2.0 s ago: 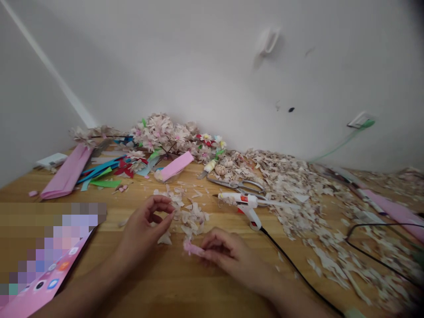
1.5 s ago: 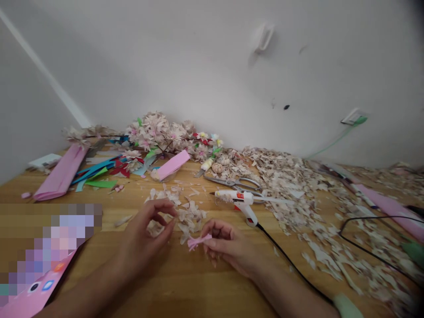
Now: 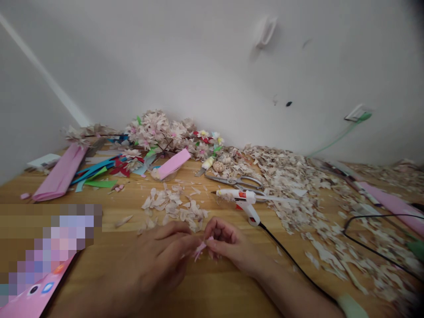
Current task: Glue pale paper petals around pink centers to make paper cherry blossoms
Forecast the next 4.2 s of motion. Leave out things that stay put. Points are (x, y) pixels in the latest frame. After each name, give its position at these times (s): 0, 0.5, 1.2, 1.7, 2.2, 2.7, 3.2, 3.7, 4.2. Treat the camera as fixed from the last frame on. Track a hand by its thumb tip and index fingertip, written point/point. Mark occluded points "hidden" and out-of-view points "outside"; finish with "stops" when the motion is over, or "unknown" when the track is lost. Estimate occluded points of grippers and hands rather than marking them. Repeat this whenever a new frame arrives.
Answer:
pink fringed paper flower center: (201, 247) (199, 245) (199, 244) (193, 270) stops
left hand: (180, 253)/(201, 243) (178, 262)/(199, 244) (176, 257)/(198, 234) (172, 236)/(184, 210) (179, 249)/(194, 222) (193, 241)/(187, 214) (191, 230)/(180, 213) (170, 230)/(181, 207) (177, 235)/(190, 213)
right hand: (206, 242)/(207, 240) (205, 237)/(207, 237) (206, 234)/(210, 235) (197, 255)/(193, 236) (199, 246)/(192, 250) (197, 233)/(195, 234) (199, 232)/(194, 233) (204, 228)/(194, 215) (199, 239)/(192, 217)

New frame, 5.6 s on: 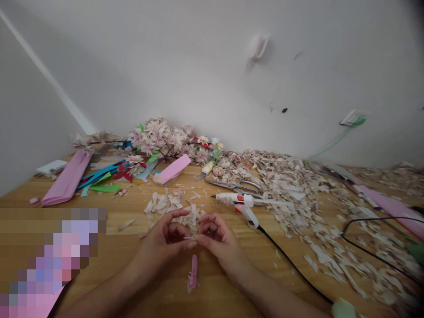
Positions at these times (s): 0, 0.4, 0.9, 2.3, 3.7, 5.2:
pink fringed paper flower center: (193, 272) (193, 272) (193, 272) (193, 272) (193, 272) (207, 240)
white hot glue gun: (238, 202) (238, 202) (238, 202) (238, 228) (238, 204) (240, 204)
pale paper petal: (191, 238) (193, 239) (191, 232) (188, 227) (187, 229) (207, 253)
left hand: (195, 242)/(187, 213) (195, 240)/(189, 213) (190, 232)/(185, 209) (188, 226)/(179, 205) (186, 226)/(180, 205) (185, 248)/(199, 226)
right hand: (196, 235)/(201, 223) (196, 237)/(203, 229) (257, 227)/(270, 231) (228, 240)/(224, 237) (243, 217)/(247, 208) (206, 233)/(210, 229)

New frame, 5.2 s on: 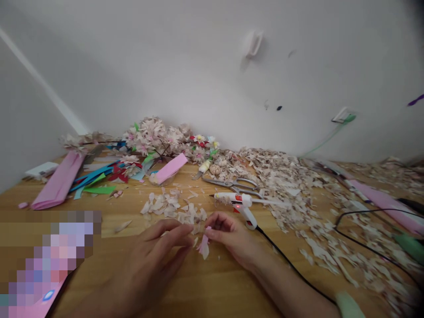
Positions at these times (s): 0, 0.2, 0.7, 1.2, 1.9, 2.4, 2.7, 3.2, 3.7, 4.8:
pink fringed paper flower center: (205, 239) (204, 240) (203, 241) (204, 240) (196, 237) (197, 237) (197, 237) (196, 237) (197, 236) (193, 264)
pale paper petal: (205, 252) (204, 253) (203, 253) (202, 252) (194, 243) (195, 243) (195, 244) (195, 243) (196, 241) (196, 275)
left hand: (183, 248)/(196, 226) (186, 250)/(202, 233) (185, 251)/(200, 240) (185, 252)/(203, 238) (185, 238)/(188, 220) (189, 239)/(191, 222) (188, 240)/(192, 226) (185, 242)/(191, 222) (179, 237)/(181, 206) (159, 208)/(161, 203)
right hand: (204, 232)/(207, 228) (204, 233)/(208, 230) (204, 232)/(206, 229) (203, 232)/(205, 229) (203, 235)/(206, 237) (202, 233)/(204, 236) (201, 234)/(204, 236) (202, 233)/(202, 236) (203, 229)/(205, 231) (204, 240)/(202, 241)

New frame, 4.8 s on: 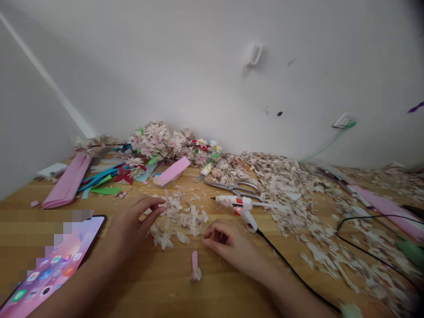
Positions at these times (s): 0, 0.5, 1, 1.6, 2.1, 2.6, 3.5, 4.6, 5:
white hot glue gun: (238, 205) (238, 205) (237, 205) (239, 202) (235, 214) (227, 218) (224, 227) (220, 230) (219, 230)
left hand: (163, 208)/(165, 204) (166, 225)/(171, 214) (159, 226)/(170, 218) (162, 221)/(168, 215) (175, 218)/(170, 204) (177, 218)/(176, 208) (178, 217)/(173, 204) stops
right hand: (206, 241)/(204, 241) (255, 233)/(274, 244) (238, 222)/(242, 216) (233, 212)/(233, 208) (223, 225)/(218, 218) (218, 228)/(215, 221) (215, 233)/(219, 236) (213, 235)/(222, 240) (213, 237)/(222, 241)

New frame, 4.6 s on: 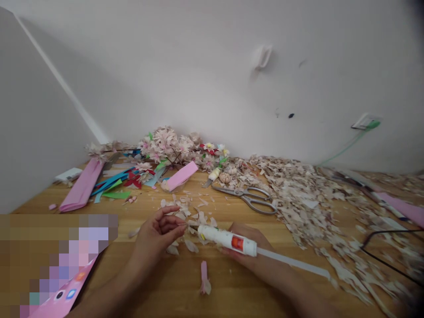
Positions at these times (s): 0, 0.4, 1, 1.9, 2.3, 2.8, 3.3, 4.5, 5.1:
pink fringed paper flower center: (204, 276) (204, 276) (204, 276) (204, 276) (204, 276) (210, 291) (219, 276) (213, 262) (217, 263)
white hot glue gun: (231, 241) (230, 241) (230, 241) (242, 211) stops
pale paper petal: (208, 287) (208, 287) (208, 287) (208, 287) (208, 287) (214, 298) (229, 284) hidden hidden
pale paper petal: (189, 224) (189, 224) (189, 224) (189, 226) (190, 227) (192, 229) (192, 228) (204, 247) (213, 279)
left hand: (186, 225)/(179, 209) (186, 225)/(180, 209) (186, 225)/(180, 211) (187, 227)/(180, 209) (189, 228)/(182, 210) (189, 229)/(183, 211) (188, 228)/(182, 212) (195, 250)/(202, 245) (205, 270)/(222, 261)
right hand: (223, 245)/(233, 252) (223, 247)/(233, 252) (222, 245)/(232, 251) (236, 219)/(241, 218) (248, 262)/(258, 265) (210, 275)/(206, 270) (213, 269)/(207, 268) (212, 260)/(216, 247) (212, 260)/(213, 246)

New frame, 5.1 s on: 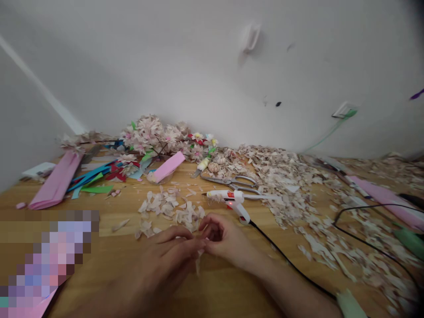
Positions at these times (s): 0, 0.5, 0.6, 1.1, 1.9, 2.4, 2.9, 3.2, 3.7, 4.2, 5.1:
pink fringed paper flower center: (201, 249) (201, 250) (201, 250) (201, 248) (201, 247) (201, 246) (201, 243) (201, 244) (197, 246) (194, 257) (214, 271)
pale paper petal: (197, 264) (199, 265) (199, 265) (199, 263) (199, 262) (198, 261) (198, 260) (198, 259) (190, 253) (191, 269) (213, 289)
left hand: (190, 256)/(206, 247) (189, 256)/(206, 246) (189, 257)/(205, 246) (186, 258)/(206, 252) (184, 258)/(206, 243) (183, 260)/(205, 245) (182, 260)/(206, 245) (183, 260)/(206, 241) (177, 248)/(194, 227) (141, 206)/(148, 187) (161, 222)/(167, 214)
right hand: (198, 247)/(199, 233) (199, 243)/(200, 233) (200, 244)/(200, 233) (198, 244)/(201, 231) (200, 242)/(202, 231) (199, 238)/(203, 228) (197, 237)/(202, 226) (197, 237)/(204, 227) (197, 235)/(202, 229) (193, 241)/(194, 239) (214, 237)/(211, 221)

